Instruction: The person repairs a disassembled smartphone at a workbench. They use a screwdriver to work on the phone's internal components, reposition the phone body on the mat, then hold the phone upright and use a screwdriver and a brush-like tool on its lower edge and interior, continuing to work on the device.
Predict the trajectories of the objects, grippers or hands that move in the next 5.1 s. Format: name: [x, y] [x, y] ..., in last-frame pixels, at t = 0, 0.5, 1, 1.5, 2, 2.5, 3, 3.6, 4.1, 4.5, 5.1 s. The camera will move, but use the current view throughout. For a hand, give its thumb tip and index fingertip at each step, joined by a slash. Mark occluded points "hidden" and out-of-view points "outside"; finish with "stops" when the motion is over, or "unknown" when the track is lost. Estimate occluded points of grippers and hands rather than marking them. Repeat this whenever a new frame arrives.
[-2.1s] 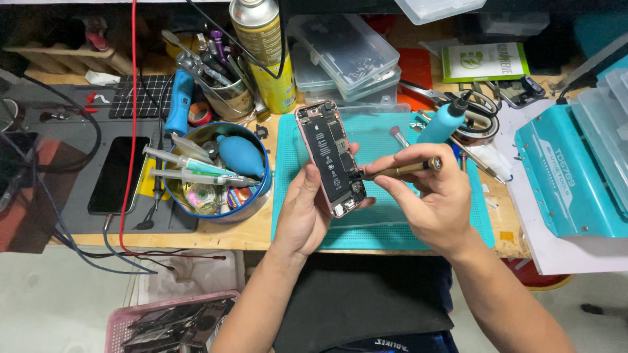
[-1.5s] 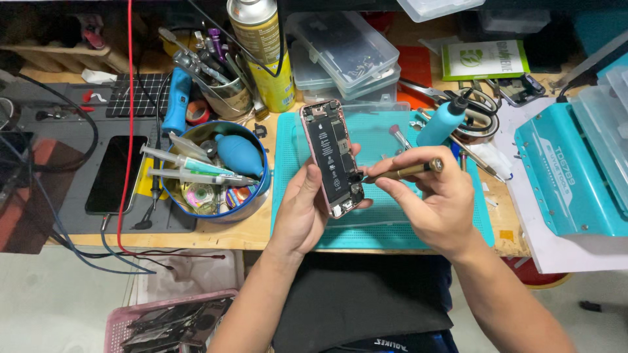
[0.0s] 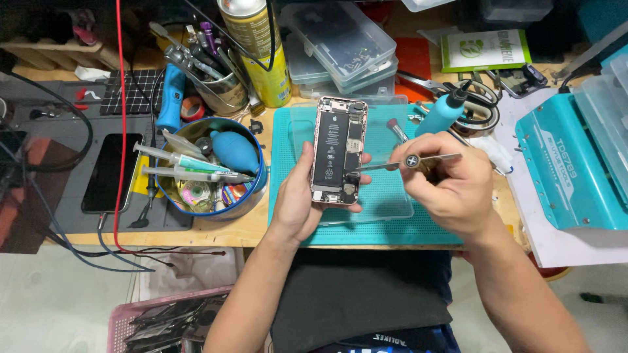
opened rose-gold smartphone: [339, 151] [344, 153] [346, 157] [347, 161] [352, 164] [344, 157] [344, 152] [346, 152] [342, 150] [336, 148] [328, 145]
brass-colored precision screwdriver: [416, 164] [415, 175] [419, 154] [417, 171] [421, 143] [443, 171] [439, 183] [442, 171] [440, 184] [444, 180] [456, 139]
flat metal pry tool: [407, 163] [407, 172] [405, 161] [402, 171] [399, 162] [420, 173] [422, 177] [421, 171] [421, 179] [423, 177] [435, 163]
left hand: [305, 142]/[353, 138] [312, 143]/[357, 141] [320, 147]/[358, 149] [328, 155]/[360, 154] [337, 167]/[362, 164] [325, 161]/[356, 152] [312, 150]/[358, 148] [313, 149]/[360, 146] [312, 150]/[356, 144] [304, 149]/[350, 138] [298, 148]/[344, 133]
right hand: [406, 170]/[410, 161] [407, 179]/[411, 173] [408, 162]/[409, 161] [402, 176]/[405, 173] [408, 154]/[410, 158] [421, 174]/[428, 167] [420, 181]/[427, 176] [423, 173]/[429, 166] [420, 183]/[426, 173] [424, 180]/[427, 171] [435, 157]/[429, 145]

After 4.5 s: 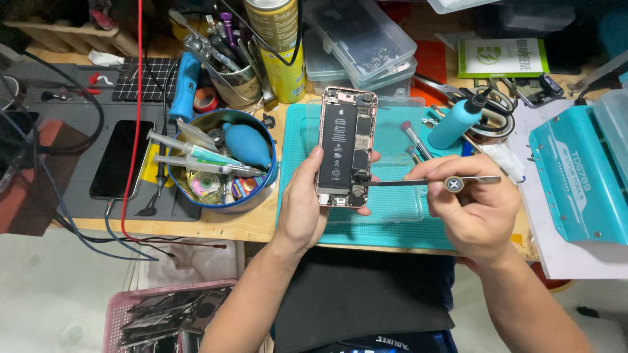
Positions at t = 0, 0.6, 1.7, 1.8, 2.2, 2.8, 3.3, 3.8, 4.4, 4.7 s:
opened rose-gold smartphone: [346, 147] [339, 144] [326, 138] [327, 139] [330, 139] [331, 143] [329, 144] [334, 147] [329, 150] [329, 150]
brass-colored precision screwdriver: [454, 185] [468, 145] [425, 181] [422, 180] [424, 182] [426, 183] [427, 183] [428, 178] [433, 191] [438, 192]
flat metal pry tool: [434, 181] [445, 167] [397, 199] stops
left hand: [315, 146]/[362, 138] [309, 145]/[355, 133] [311, 172]/[344, 130] [313, 174]/[346, 130] [316, 177]/[348, 133] [317, 181]/[351, 137] [318, 183]/[350, 139] [319, 185]/[353, 139] [307, 191]/[359, 148] [306, 192]/[360, 147]
right hand: [434, 184]/[437, 175] [446, 162]/[440, 149] [404, 191]/[452, 150] [400, 191]/[447, 150] [400, 190]/[444, 155] [400, 190]/[449, 155] [400, 191]/[448, 157] [403, 185]/[448, 147] [403, 200]/[460, 168] [407, 198]/[464, 165]

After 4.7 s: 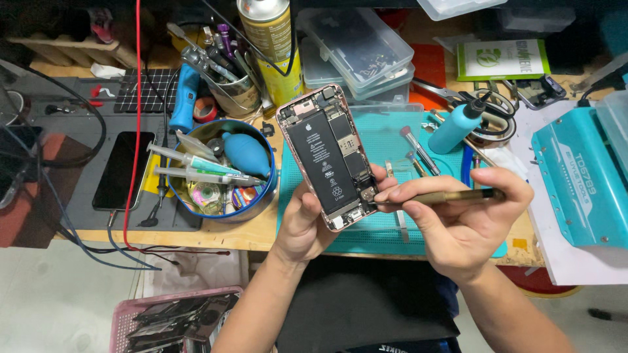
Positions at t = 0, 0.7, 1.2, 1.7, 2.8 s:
brass-colored precision screwdriver: [440, 197] [443, 200] [441, 204] [439, 205] [443, 214]
right hand: [409, 204]/[465, 171] [410, 207]/[464, 177] [406, 204]/[468, 187] [406, 205]/[466, 190] [408, 210]/[473, 202]

